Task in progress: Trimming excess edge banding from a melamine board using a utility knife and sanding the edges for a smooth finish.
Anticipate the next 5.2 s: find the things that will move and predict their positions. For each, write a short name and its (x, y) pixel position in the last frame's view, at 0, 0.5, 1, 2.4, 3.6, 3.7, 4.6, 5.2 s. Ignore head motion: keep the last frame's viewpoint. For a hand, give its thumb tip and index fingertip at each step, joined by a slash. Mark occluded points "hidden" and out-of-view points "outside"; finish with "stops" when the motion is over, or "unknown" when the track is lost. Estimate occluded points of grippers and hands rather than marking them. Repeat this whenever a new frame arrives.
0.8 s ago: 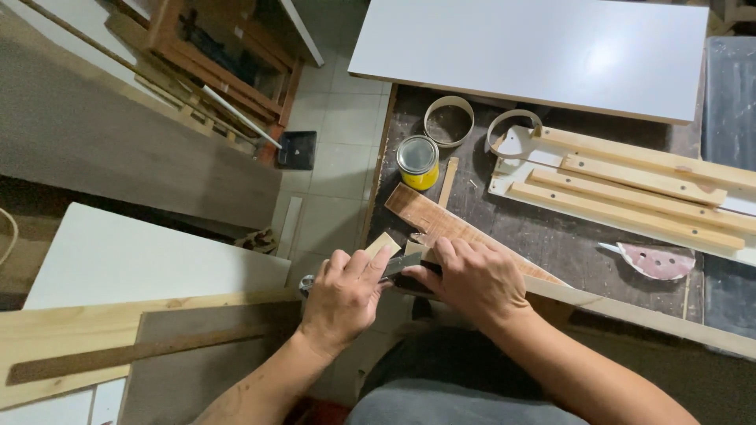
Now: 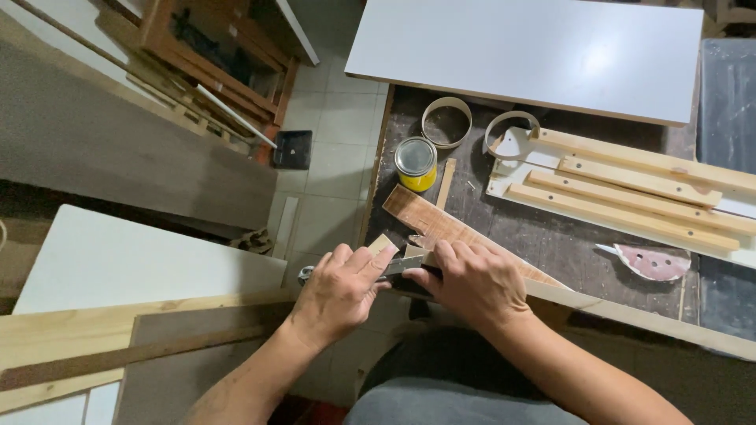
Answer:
utility knife: (354, 272) (355, 265) (355, 260) (357, 241) (355, 283) (355, 283) (373, 271) (375, 277)
long white melamine board: (614, 311) (608, 305) (607, 302) (603, 313) (613, 295) (614, 295) (608, 299) (703, 301)
left hand: (392, 286)/(396, 247) (393, 277)/(397, 242) (392, 271)/(395, 237) (386, 251)/(388, 217) (386, 295)/(389, 261) (387, 294)/(390, 261) (406, 284)/(393, 270) (403, 288)/(401, 274)
right hand: (408, 271)/(444, 261) (410, 267)/(446, 260) (410, 263)/(447, 259) (407, 273)/(446, 273) (403, 281)/(447, 275) (404, 280)/(446, 276) (411, 289)/(442, 281) (463, 299)/(505, 288)

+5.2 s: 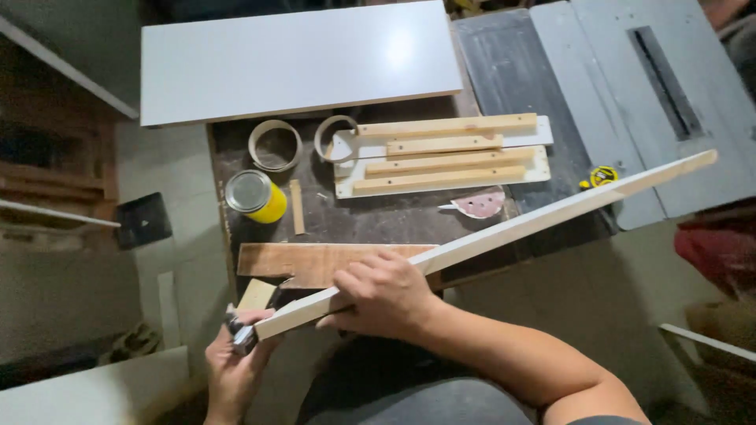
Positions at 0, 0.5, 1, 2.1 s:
utility knife: (241, 334) (230, 320) (244, 353) (314, 339)
long white melamine board: (502, 234) (484, 232) (439, 220) (467, 201)
left hand: (276, 331)/(271, 317) (278, 309)/(280, 305) (252, 322)/(256, 339) (310, 310)/(301, 326)
right hand: (324, 320)/(357, 291) (664, 166)/(647, 161) (559, 60)/(569, 82) (486, 113)/(501, 99)

